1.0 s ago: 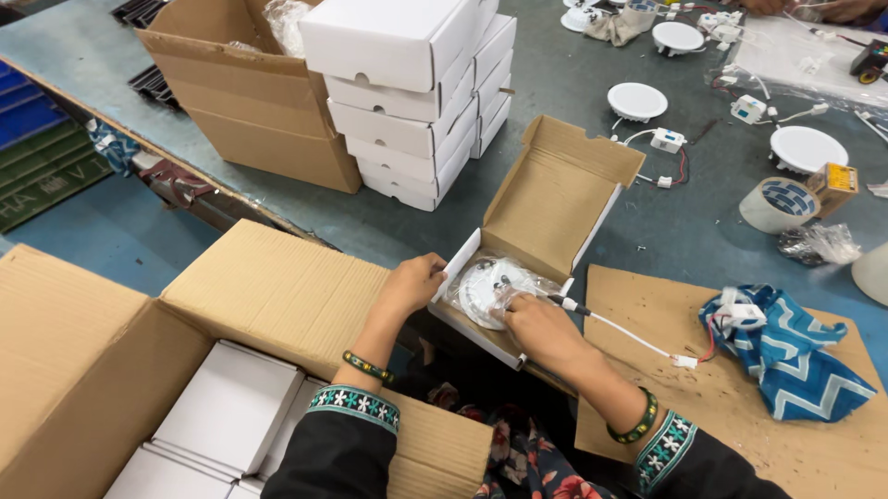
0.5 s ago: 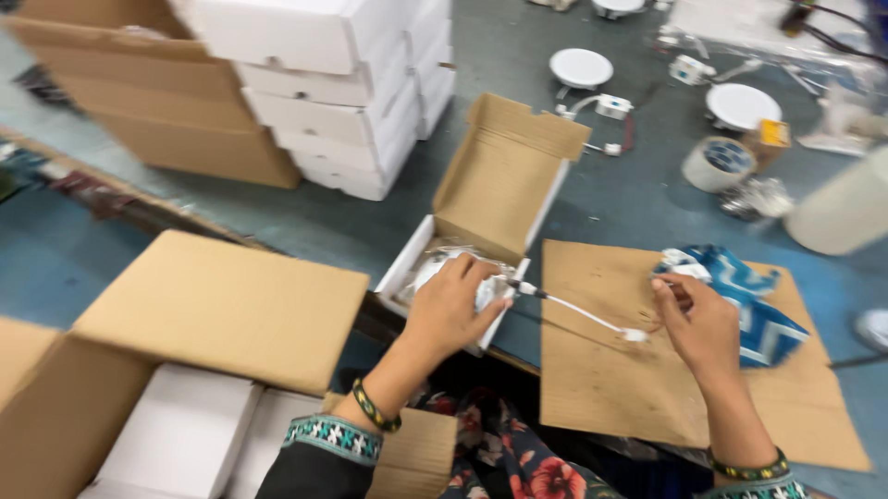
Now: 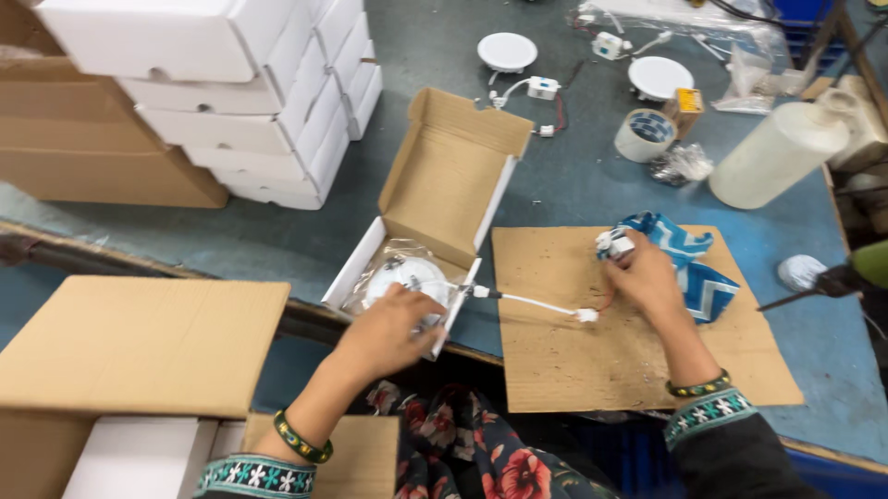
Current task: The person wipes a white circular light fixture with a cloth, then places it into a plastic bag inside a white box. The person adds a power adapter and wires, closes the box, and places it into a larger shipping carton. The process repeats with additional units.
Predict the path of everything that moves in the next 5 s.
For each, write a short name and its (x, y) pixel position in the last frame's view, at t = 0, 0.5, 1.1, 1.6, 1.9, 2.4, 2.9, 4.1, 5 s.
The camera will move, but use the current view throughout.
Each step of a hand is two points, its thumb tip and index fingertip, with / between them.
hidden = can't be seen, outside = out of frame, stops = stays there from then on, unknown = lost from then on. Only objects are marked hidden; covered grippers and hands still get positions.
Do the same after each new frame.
small white cardboard box with hinged lid: (427, 229) (427, 229) (427, 229) (427, 229) (427, 229) (427, 229) (429, 201) (387, 259) (373, 276)
round white light fixture in plastic bag: (405, 284) (371, 286) (297, 338) (297, 338) (297, 338) (297, 338) (297, 338) (345, 315) (143, 415)
white power adapter with wires: (616, 245) (654, 139) (367, 94) (398, 226) (396, 245) (421, 241) (408, 221) hidden hidden
left hand: (440, 334)/(439, 315) (430, 347)/(422, 325) (465, 296)/(451, 273) (438, 251)/(421, 243) (379, 257)/(371, 247) (393, 263)/(417, 228) (409, 242)/(404, 179) (384, 248)/(387, 239) (371, 285)/(354, 232)
right hand: (611, 257)/(630, 228) (651, 195)/(659, 181) (438, 121)/(436, 110) (436, 228)/(426, 209) (427, 246)/(415, 240) (469, 253)/(466, 242) (498, 176)/(515, 148) (452, 265)/(450, 212) (478, 245)/(468, 214)

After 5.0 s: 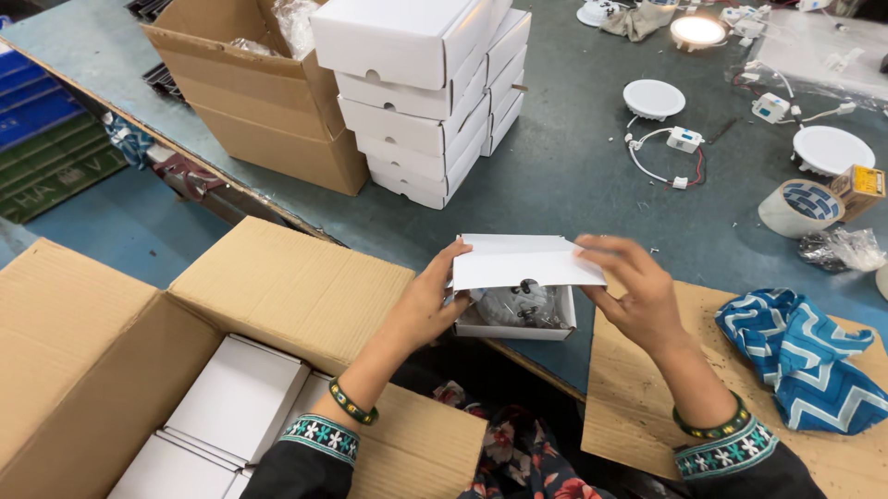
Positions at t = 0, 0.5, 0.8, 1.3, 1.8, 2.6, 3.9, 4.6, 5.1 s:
small white cardboard box with hinged lid: (519, 281) (526, 287) (515, 287) (516, 280) (551, 270) (529, 288) (527, 273) (560, 285) (591, 279)
left hand: (469, 296)/(465, 246) (475, 331)/(469, 322) (478, 333)/(471, 330) (475, 321)/(465, 324) (464, 336)/(457, 324) (452, 356)/(446, 353) (460, 358)/(465, 302) (459, 342)/(451, 281) (457, 306)/(451, 286)
right hand: (579, 284)/(580, 254) (581, 318)/(568, 298) (572, 326)/(563, 311) (566, 317)/(560, 303) (560, 332)/(557, 320) (562, 335)/(558, 335) (551, 341)/(548, 303) (560, 347)/(554, 304) (603, 311)/(576, 293)

